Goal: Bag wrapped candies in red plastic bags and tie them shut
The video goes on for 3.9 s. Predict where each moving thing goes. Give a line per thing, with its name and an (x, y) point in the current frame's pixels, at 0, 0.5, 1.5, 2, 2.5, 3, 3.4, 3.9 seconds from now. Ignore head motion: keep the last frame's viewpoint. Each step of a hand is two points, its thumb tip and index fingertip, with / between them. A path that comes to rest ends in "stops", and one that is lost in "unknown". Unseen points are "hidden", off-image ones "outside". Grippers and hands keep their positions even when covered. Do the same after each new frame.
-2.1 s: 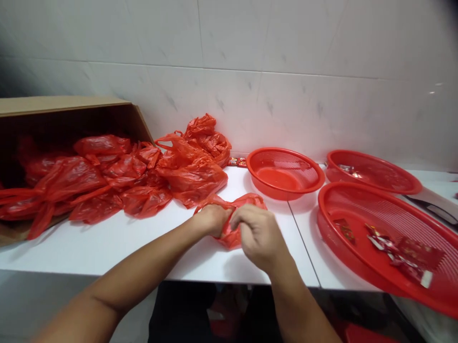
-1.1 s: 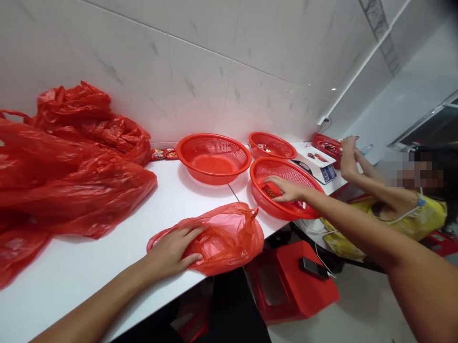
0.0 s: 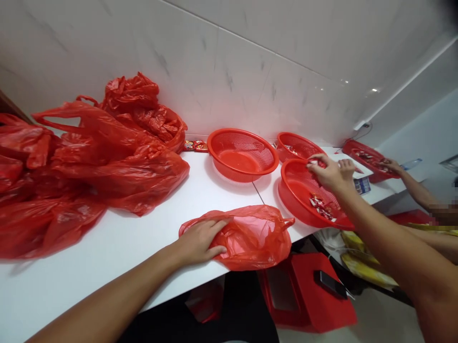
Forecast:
red plastic bag: (247, 238) (240, 246) (258, 238) (247, 278) (213, 238) (266, 245) (252, 279) (267, 259)
handful of wrapped candies: (313, 165) (238, 218) (257, 230) hidden hidden hidden hidden hidden
left hand: (225, 249)/(232, 220) (221, 261)/(233, 226) (208, 180)/(207, 169) (233, 167)/(233, 158) (231, 180)/(234, 183) (266, 224)/(283, 177) (278, 186)/(285, 215) (292, 210)/(285, 214)
right hand: (308, 162)/(307, 162) (229, 237)/(227, 224) (326, 202)/(327, 213) (209, 226)/(214, 173) (246, 164)/(217, 181) (278, 217)/(266, 222) (277, 217)/(271, 208) (332, 256)/(284, 240)

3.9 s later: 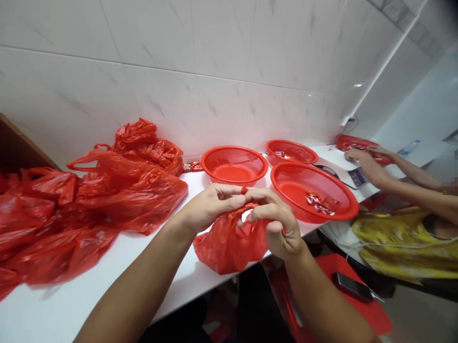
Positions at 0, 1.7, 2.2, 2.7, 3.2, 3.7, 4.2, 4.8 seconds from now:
red plastic bag: (230, 240) hidden (66, 179) stops
red plastic bag: hidden hidden (124, 173) (132, 151) (123, 96) (184, 220) (258, 222) (263, 222)
right hand: (273, 228)/(244, 225) (243, 246)/(240, 227) (246, 242)/(243, 241) (245, 240)/(243, 240) (165, 230)/(163, 202) (237, 176)/(228, 179) (271, 195)/(268, 193) (303, 204)/(297, 200)

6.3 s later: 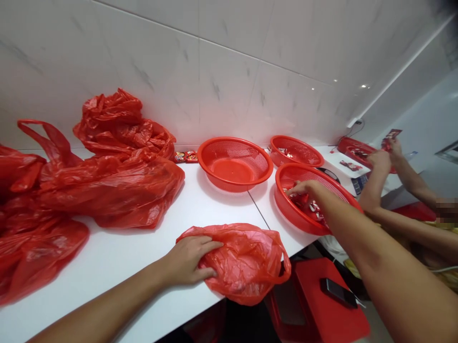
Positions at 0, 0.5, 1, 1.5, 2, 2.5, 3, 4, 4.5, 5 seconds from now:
red plastic bag: (240, 261) (241, 262) (238, 247) (232, 241) (232, 235) (247, 234) (291, 326) (252, 274) (209, 276) (221, 226)
handful of wrapped candies: hidden hidden (303, 169) (228, 241) (238, 233) (246, 236) hidden hidden hidden hidden
left hand: (212, 272)/(223, 245) (211, 274)/(222, 246) (212, 259)/(221, 239) (219, 259)/(216, 244) (208, 242)/(208, 234) (191, 227)/(192, 214) (225, 205)/(221, 184) (239, 270)/(238, 167) (244, 201)/(255, 199) (177, 194)/(169, 205)

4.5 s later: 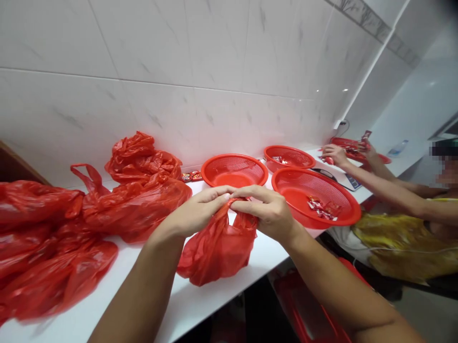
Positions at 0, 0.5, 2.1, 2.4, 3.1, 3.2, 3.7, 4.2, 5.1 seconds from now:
red plastic bag: (218, 246) (226, 222) hidden hidden hidden hidden hidden hidden hidden
red plastic bag: hidden hidden (110, 200) (126, 196) (176, 182) (215, 223) (230, 253) (229, 244) (257, 217)
left hand: (236, 194)/(246, 193) (191, 201)/(186, 210) (122, 189)/(120, 183) unknown
right hand: (241, 205)/(230, 210) (264, 228)/(262, 239) (242, 262)/(241, 267) (243, 258)/(242, 265) (241, 262)/(242, 245) (243, 266)/(250, 227) (255, 228)/(248, 234) (289, 218)/(282, 223) (321, 209)/(291, 202)

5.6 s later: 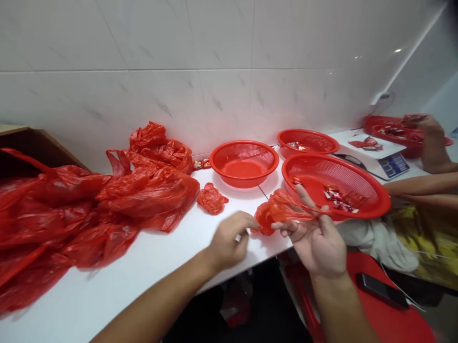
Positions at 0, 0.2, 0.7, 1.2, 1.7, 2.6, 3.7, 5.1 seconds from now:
red plastic bag: (281, 212) (278, 208) (284, 226) (288, 231) (277, 232) (266, 245) (257, 239) (241, 211)
handful of wrapped candies: hidden hidden hidden hidden hidden (299, 182) (300, 164) (238, 213)
left hand: (239, 227)/(251, 224) (268, 239)/(264, 221) (254, 221)/(255, 216) (252, 236)/(264, 217) (248, 230)/(243, 232) (238, 245)/(228, 231) (228, 232)/(225, 220) (224, 238)/(218, 215)
right hand: (321, 208)/(292, 193) (325, 209)/(288, 201) (330, 212)/(305, 207) (348, 217)/(327, 215) (320, 222)/(305, 208) (305, 196)/(289, 181) (299, 167)/(297, 166) (250, 210)/(251, 209)

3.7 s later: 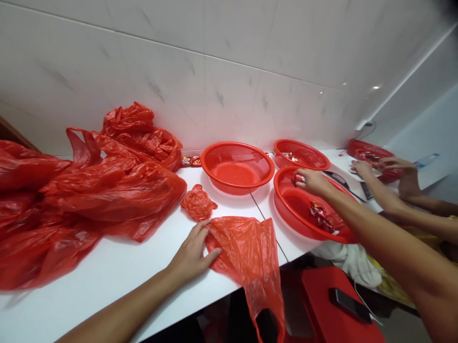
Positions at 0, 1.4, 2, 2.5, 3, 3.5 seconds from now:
red plastic bag: (249, 257) (238, 227) (239, 222) (238, 237) outside (234, 317)
handful of wrapped candies: (298, 178) (234, 229) (236, 235) (238, 241) hidden hidden
left hand: (217, 247)/(214, 232) (214, 259)/(212, 233) (209, 235)/(202, 210) (184, 259)/(186, 248) outside (227, 280)/(234, 285)
right hand: (297, 182)/(295, 180) (249, 228)/(248, 225) (286, 259)/(284, 244) (312, 272)/(311, 277) unknown

